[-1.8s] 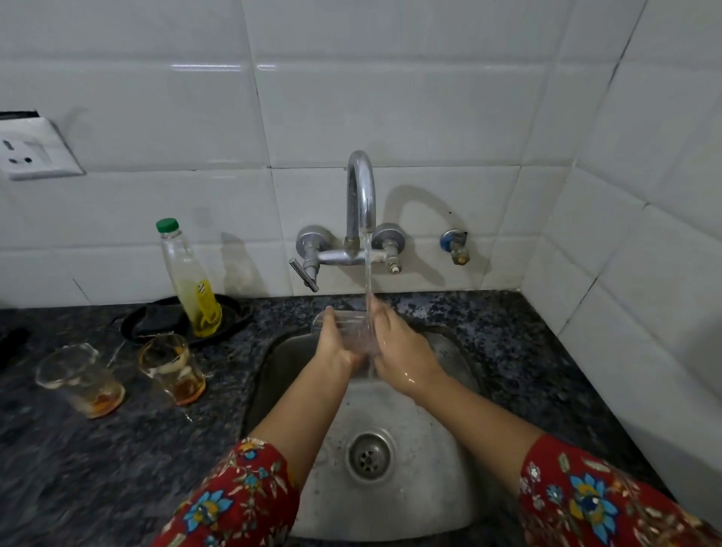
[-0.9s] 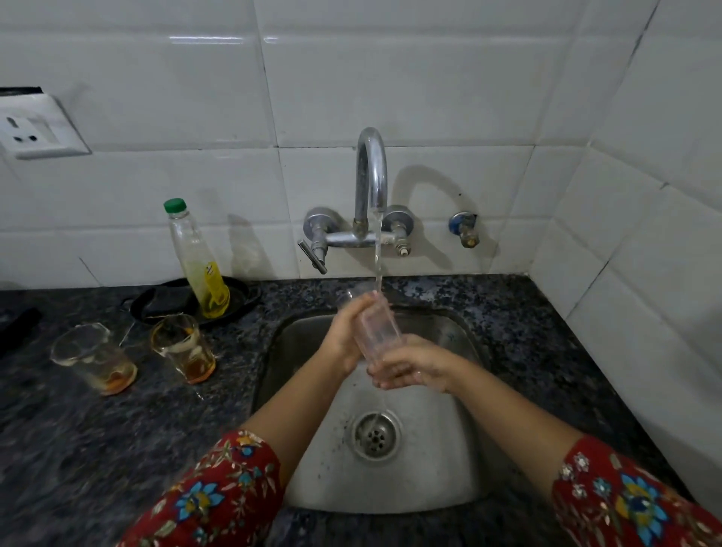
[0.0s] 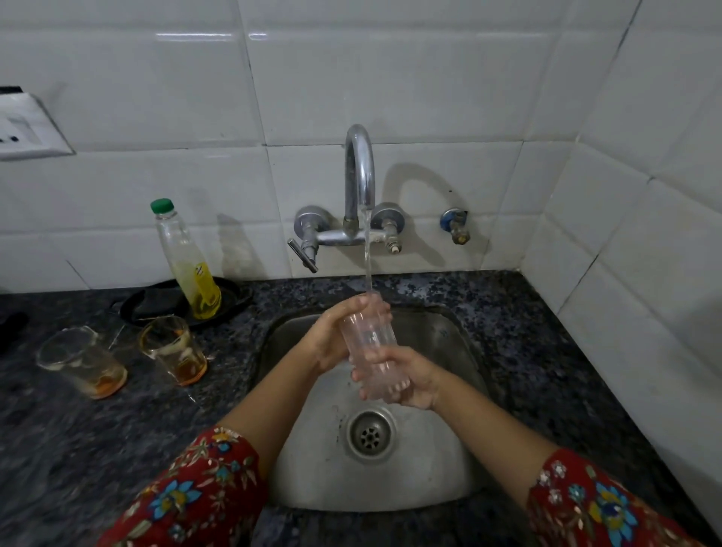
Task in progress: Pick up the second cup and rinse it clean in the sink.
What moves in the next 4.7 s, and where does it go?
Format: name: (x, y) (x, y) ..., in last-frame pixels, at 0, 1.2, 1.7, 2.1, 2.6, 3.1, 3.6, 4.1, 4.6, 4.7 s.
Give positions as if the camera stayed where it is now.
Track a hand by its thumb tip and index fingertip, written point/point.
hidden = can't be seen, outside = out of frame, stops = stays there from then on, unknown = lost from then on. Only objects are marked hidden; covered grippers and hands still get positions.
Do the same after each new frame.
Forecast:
clear ribbed glass: (373, 352) (382, 341) (379, 349) (379, 340) (372, 342) (390, 345) (404, 322) (375, 325) (85, 296) (24, 302)
left hand: (375, 307)/(387, 302) (395, 306)/(391, 311) (360, 290)/(360, 297) (325, 256)/(291, 239) (339, 256)/(315, 230) (358, 329)/(364, 344) (380, 364)/(377, 379) (290, 346)/(296, 337) outside outside
right hand: (357, 358)/(350, 361) (376, 384)/(377, 363) (360, 376)/(368, 355) (351, 369)/(365, 337) (351, 373)/(378, 339) (401, 363)/(416, 334) (401, 334)/(425, 286) (368, 316)/(387, 309) (35, 281)/(30, 301) outside

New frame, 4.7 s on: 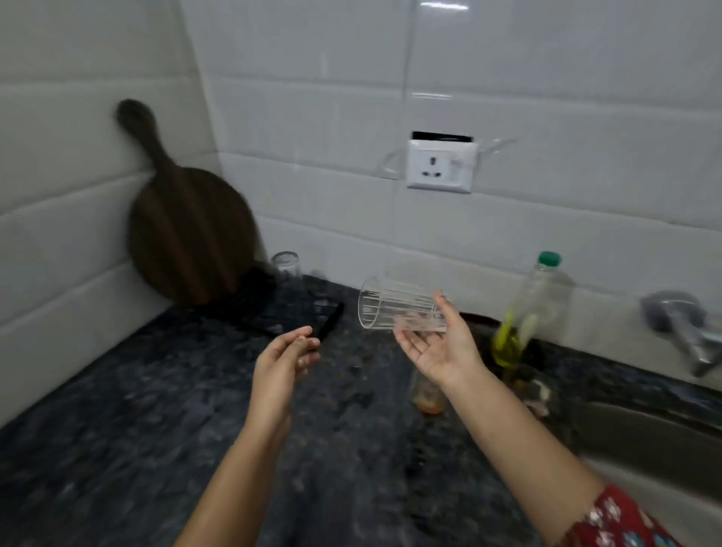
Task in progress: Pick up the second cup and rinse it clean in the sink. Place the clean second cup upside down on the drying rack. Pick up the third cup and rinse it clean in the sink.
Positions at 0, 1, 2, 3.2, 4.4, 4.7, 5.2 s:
clear ribbed glass: (402, 307) (279, 295) (267, 297) (267, 297) hidden hidden hidden
clear faceted glass: (530, 392) (530, 392) (530, 392) outside outside outside outside
left hand: (304, 338)/(312, 328) (214, 338)/(221, 332) (410, 393)/(423, 390) (697, 426)/(677, 410) outside outside outside
right hand: (426, 294)/(414, 309) (252, 292)/(276, 268) (467, 423)/(460, 419) outside outside outside outside

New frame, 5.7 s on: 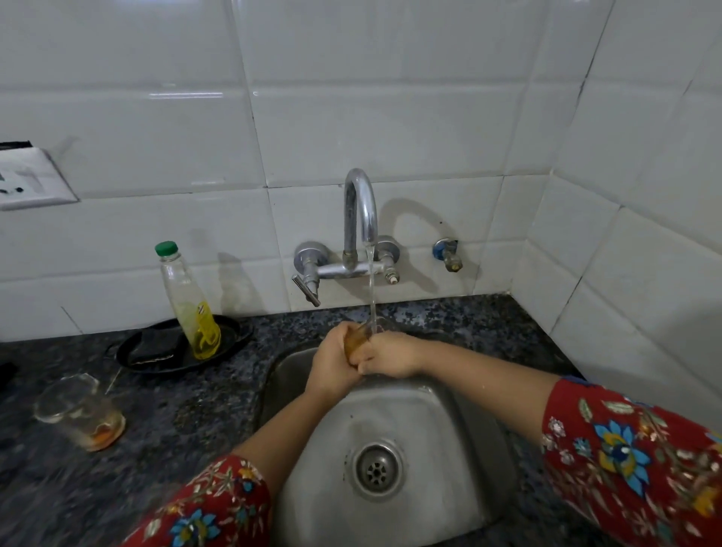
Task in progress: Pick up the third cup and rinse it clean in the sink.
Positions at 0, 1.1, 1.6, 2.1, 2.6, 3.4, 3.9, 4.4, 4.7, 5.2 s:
clear faceted glass: (363, 342) (365, 344) (351, 371) (345, 381) (372, 349) (370, 354) (368, 354) (341, 415) (349, 394) (361, 359)
left hand: (377, 360)/(365, 335) (382, 369)/(371, 340) (340, 381)/(340, 348) (328, 399)/(338, 364) (379, 368)/(378, 341) (375, 374)/(378, 346) (370, 379)/(375, 346) (322, 432)/(324, 396) (356, 419)/(349, 393) (384, 377)/(378, 355)
right hand: (363, 372)/(373, 380) (377, 371)/(374, 371) (368, 351)/(350, 360) (372, 400)/(355, 382) (382, 366)/(379, 371) (391, 360)/(387, 362) (385, 364)/(380, 368) (366, 406)/(355, 409) (383, 371)/(366, 389) (361, 315)/(364, 339)

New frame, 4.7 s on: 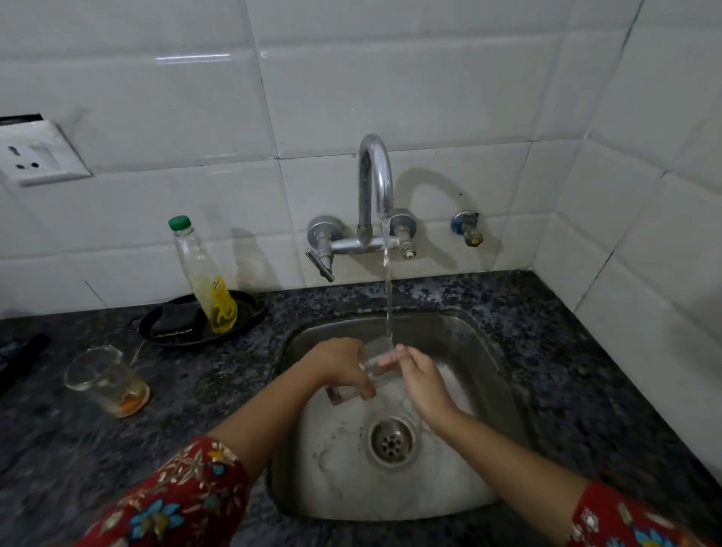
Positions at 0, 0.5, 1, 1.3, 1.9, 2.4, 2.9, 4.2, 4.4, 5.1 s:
clear faceted glass: (363, 369) (376, 335) (379, 336) (378, 335) (386, 347) (371, 337) (367, 316) (391, 337) (378, 326) (389, 327)
left hand: (371, 393)/(363, 368) (399, 353)/(393, 331) (400, 344)/(401, 331) (401, 344)/(392, 322) (407, 345)/(405, 320) (360, 318)/(389, 317) (378, 286)/(385, 304) (382, 286)/(385, 302) (345, 308)/(375, 324) (401, 301)/(397, 310)
right hand: (398, 347)/(380, 364) (375, 290)/(378, 314) (385, 286)/(385, 312) (379, 284)/(382, 312) (383, 283)/(388, 317) (376, 304)/(371, 308) (401, 338)/(386, 279) (376, 356)/(379, 344) (364, 326)/(389, 305) (388, 371)/(398, 350)

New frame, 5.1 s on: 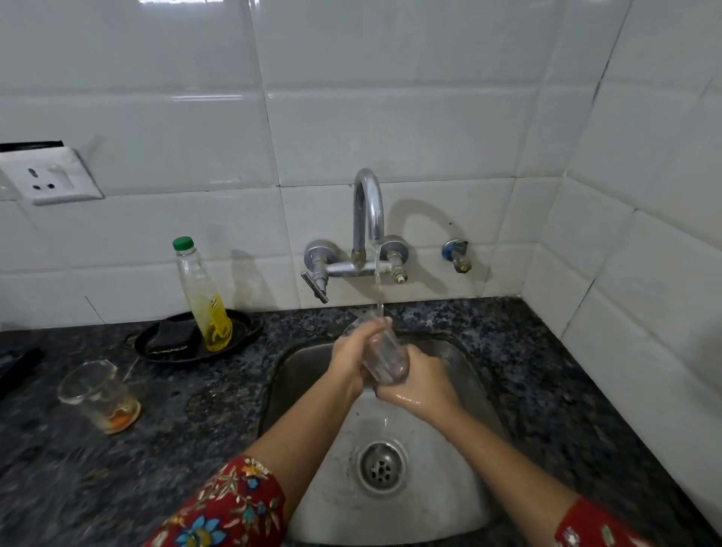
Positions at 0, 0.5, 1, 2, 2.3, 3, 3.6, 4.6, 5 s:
clear faceted glass: (379, 348) (383, 367) (369, 364) (360, 349) (381, 353) (382, 356) (384, 372) (408, 389) (356, 357)
left hand: (391, 323)/(388, 332) (398, 333)/(401, 338) (336, 292)/(323, 287) (343, 349)/(370, 365) (388, 320)/(396, 336) (343, 302)/(320, 290) (342, 287)/(321, 265) (383, 405)/(390, 395) (285, 365)/(291, 349)
right hand: (377, 392)/(387, 371) (367, 392)/(365, 380) (350, 389)/(356, 358) (339, 345)/(367, 330) (368, 391)/(388, 357) (361, 383)/(375, 352) (371, 395)/(387, 364) (386, 410)/(405, 355) (366, 344)/(358, 354)

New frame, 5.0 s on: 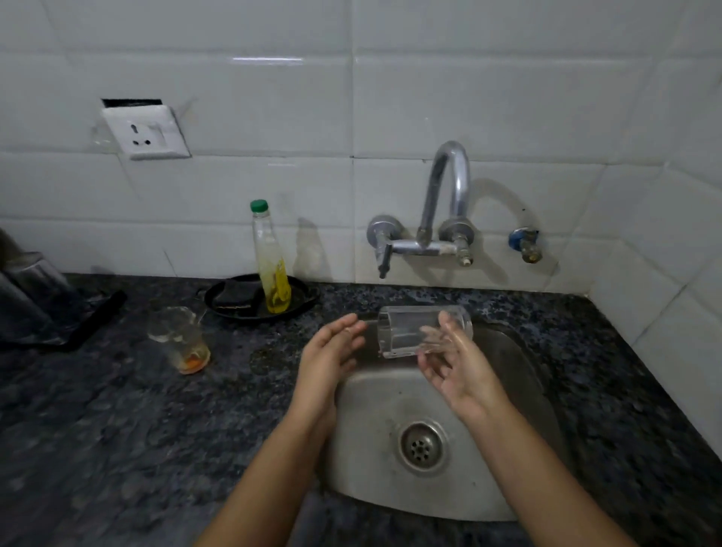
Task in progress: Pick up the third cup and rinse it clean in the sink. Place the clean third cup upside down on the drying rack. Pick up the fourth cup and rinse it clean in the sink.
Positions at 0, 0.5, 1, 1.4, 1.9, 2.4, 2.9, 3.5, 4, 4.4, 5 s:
clear faceted glass: (423, 330) (167, 279) (81, 278) (80, 280) (74, 282) stops
clear drinking glass: (180, 341) (180, 341) (180, 341) (180, 341) (180, 341) (180, 341) (183, 335) (263, 346) (434, 347) (458, 337) (447, 325)
left hand: (353, 329)/(359, 315) (28, 319)/(44, 304) outside outside outside (4, 345)/(21, 332) (53, 363)/(73, 352) (162, 354)/(176, 347) (380, 273)/(366, 267) (388, 239)/(386, 270) (440, 362)/(444, 314)
right hand: (436, 319)/(423, 328) (159, 263)/(165, 273) (50, 269)/(94, 260) (44, 287)/(75, 257) (45, 290)/(74, 260) (91, 288)/(84, 282) (149, 364)/(184, 328) (238, 357)/(260, 334) (409, 359)/(428, 333) (439, 352)/(457, 327) (434, 322)/(446, 306)

